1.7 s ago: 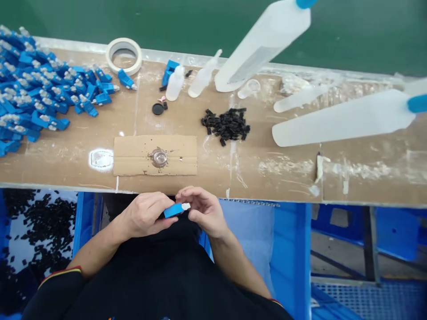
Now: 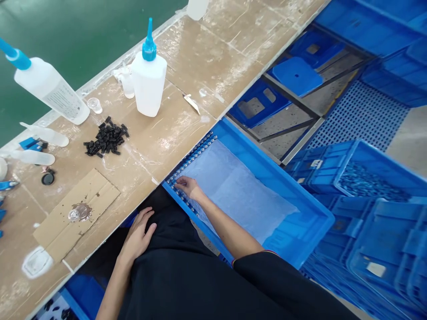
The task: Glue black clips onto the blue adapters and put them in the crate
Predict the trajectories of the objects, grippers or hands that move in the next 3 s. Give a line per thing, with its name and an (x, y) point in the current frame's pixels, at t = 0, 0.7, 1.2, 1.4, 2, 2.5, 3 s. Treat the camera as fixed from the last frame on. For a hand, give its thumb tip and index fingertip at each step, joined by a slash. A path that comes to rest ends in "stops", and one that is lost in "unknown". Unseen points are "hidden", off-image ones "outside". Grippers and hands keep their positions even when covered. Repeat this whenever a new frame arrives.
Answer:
large white glue bottle with blue nozzle: (149, 82) (149, 82) (150, 96) (149, 107) (118, 172) (114, 173) (119, 170)
left hand: (153, 223)/(155, 212) (116, 235)/(114, 224) (110, 253)/(112, 256) stops
right hand: (174, 185)/(177, 184) (155, 115)/(170, 91) (140, 120)/(151, 102) (139, 133)/(152, 110) (132, 165)/(118, 167) (128, 166)/(112, 168) (130, 166)/(118, 164)

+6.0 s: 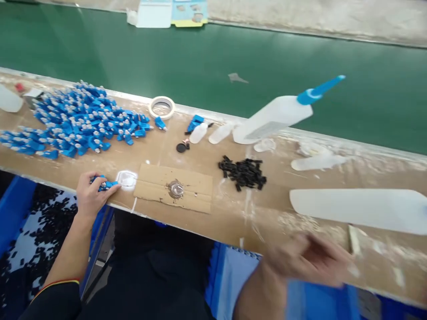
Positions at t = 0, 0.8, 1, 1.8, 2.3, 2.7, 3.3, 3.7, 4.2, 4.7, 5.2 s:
blue adapter with white tip: hidden (122, 177) (107, 187) (149, 240) (145, 213) (150, 209) (156, 210) (166, 209) (167, 210) (168, 218) (191, 239)
small black clip: hidden (228, 180) (225, 198) (202, 196) (187, 195) (180, 191) (179, 191) (195, 193) (172, 211) hidden hidden
left hand: (116, 182)/(106, 181) (132, 176)/(118, 175) (121, 184)/(106, 188) (167, 239)/(178, 242) (151, 220)/(148, 208) (149, 216)/(149, 200) (158, 215)/(158, 204) (167, 214)/(167, 199) (170, 216)/(173, 200) (171, 221)/(171, 212) (186, 244)/(187, 251)
right hand: (303, 219)/(302, 212) (229, 182)/(228, 180) (223, 199)/(224, 198) (170, 237)/(172, 237) (190, 200)/(188, 201) (186, 196)/(180, 197) (186, 196)/(180, 197) (195, 197)/(197, 195) (179, 214)/(172, 217) (175, 220)/(165, 211) (188, 246)/(184, 235)

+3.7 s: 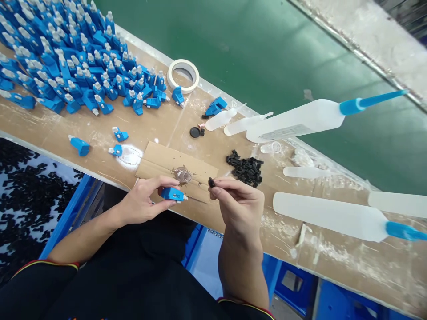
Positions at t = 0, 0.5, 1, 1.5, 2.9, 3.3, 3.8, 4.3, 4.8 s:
blue adapter with white tip: (174, 195) (178, 196) (180, 206) (198, 229) (235, 238) hidden hidden hidden hidden
blue adapter with white tip: (117, 150) (117, 150) (117, 150) (117, 150) (117, 150) (114, 146) (168, 204) (167, 209) (154, 188)
small black clip: (211, 183) (187, 200) hidden hidden hidden hidden hidden hidden hidden
small black clip: hidden hidden hidden hidden hidden (241, 178) (204, 212) (190, 210) (192, 178)
left hand: (176, 201)/(180, 185) (184, 205)/(193, 189) (185, 211)/(186, 201) (190, 231)/(192, 238) unknown
right hand: (210, 187)/(213, 186) (192, 203)/(189, 207) (187, 209)/(185, 201) (196, 236)/(188, 222) (269, 239)/(273, 238) (243, 180)/(239, 180) (207, 213)/(208, 218) (189, 212)/(191, 216) (199, 182)/(196, 186)

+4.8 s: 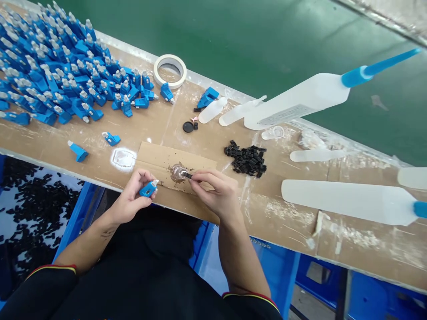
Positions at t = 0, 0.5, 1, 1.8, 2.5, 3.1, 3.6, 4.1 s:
blue adapter with white tip: (149, 188) (157, 186) (166, 200) (182, 219) (210, 242) (217, 224) (217, 224) hidden
blue adapter with white tip: (78, 151) (78, 151) (78, 151) (78, 151) (78, 151) (86, 152) (92, 152) (70, 154)
small black clip: (187, 175) (190, 176) (171, 204) hidden hidden hidden hidden hidden
left hand: (155, 197)/(153, 182) (158, 195)/(156, 183) (173, 213)/(172, 197) (177, 230)/(184, 230) (201, 256)/(222, 259) unknown
right hand: (194, 178)/(192, 183) (193, 180)/(192, 186) (179, 206)/(174, 211) (185, 231)/(190, 215) (224, 251)/(216, 249) (243, 233)/(230, 232) (270, 187)/(263, 182) (259, 176)/(259, 173)

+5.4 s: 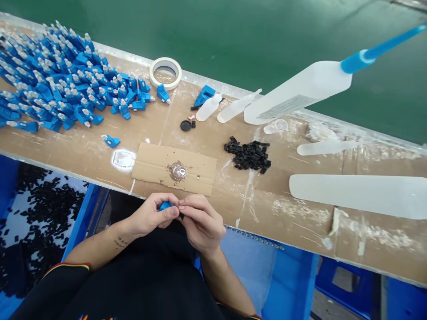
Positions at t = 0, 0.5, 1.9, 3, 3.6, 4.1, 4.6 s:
blue adapter with white tip: (165, 206) (155, 202) (144, 205) (125, 197) (139, 191) (131, 191) (124, 192)
small black clip: (181, 214) hidden (170, 199) (183, 175) (196, 184) (195, 180) (186, 174)
left hand: (180, 206)/(179, 212) (177, 203)/(173, 203) (170, 199)/(168, 207) (144, 203)/(149, 184) (163, 192)/(161, 185) (154, 181)/(150, 189) (148, 179)/(144, 191)
right hand: (181, 210)/(177, 208) (175, 207)/(167, 203) (172, 207)/(177, 199) (184, 179)/(190, 167) (193, 190)/(218, 174) (192, 185)/(216, 170) (187, 180)/(200, 166)

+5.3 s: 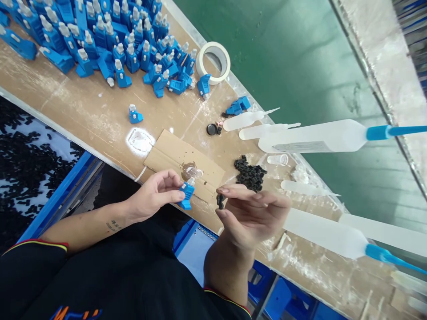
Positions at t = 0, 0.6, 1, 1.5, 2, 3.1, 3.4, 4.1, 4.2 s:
blue adapter with white tip: (187, 194) (198, 202) (202, 205) (201, 208) (217, 226) (209, 229) (207, 227) hidden hidden
blue adapter with white tip: (135, 115) (135, 115) (135, 115) (135, 115) (135, 115) (135, 115) (135, 115) (133, 112) (135, 129)
small black clip: (220, 201) (205, 207) (197, 206) hidden hidden hidden hidden hidden hidden
small black clip: hidden hidden hidden hidden hidden hidden hidden (246, 180) (253, 187)
left hand: (191, 196)/(177, 187) (194, 200)/(194, 188) (197, 203)/(197, 191) (197, 207)/(192, 193) (201, 236)/(192, 220) unknown
right hand: (215, 206)/(252, 202) (199, 212)/(235, 214) (192, 209)/(204, 210) (189, 213)/(197, 213) (201, 232)/(207, 218) (209, 226)/(204, 224) (229, 249)/(223, 244) (252, 182)/(243, 179) (255, 189)/(250, 183)

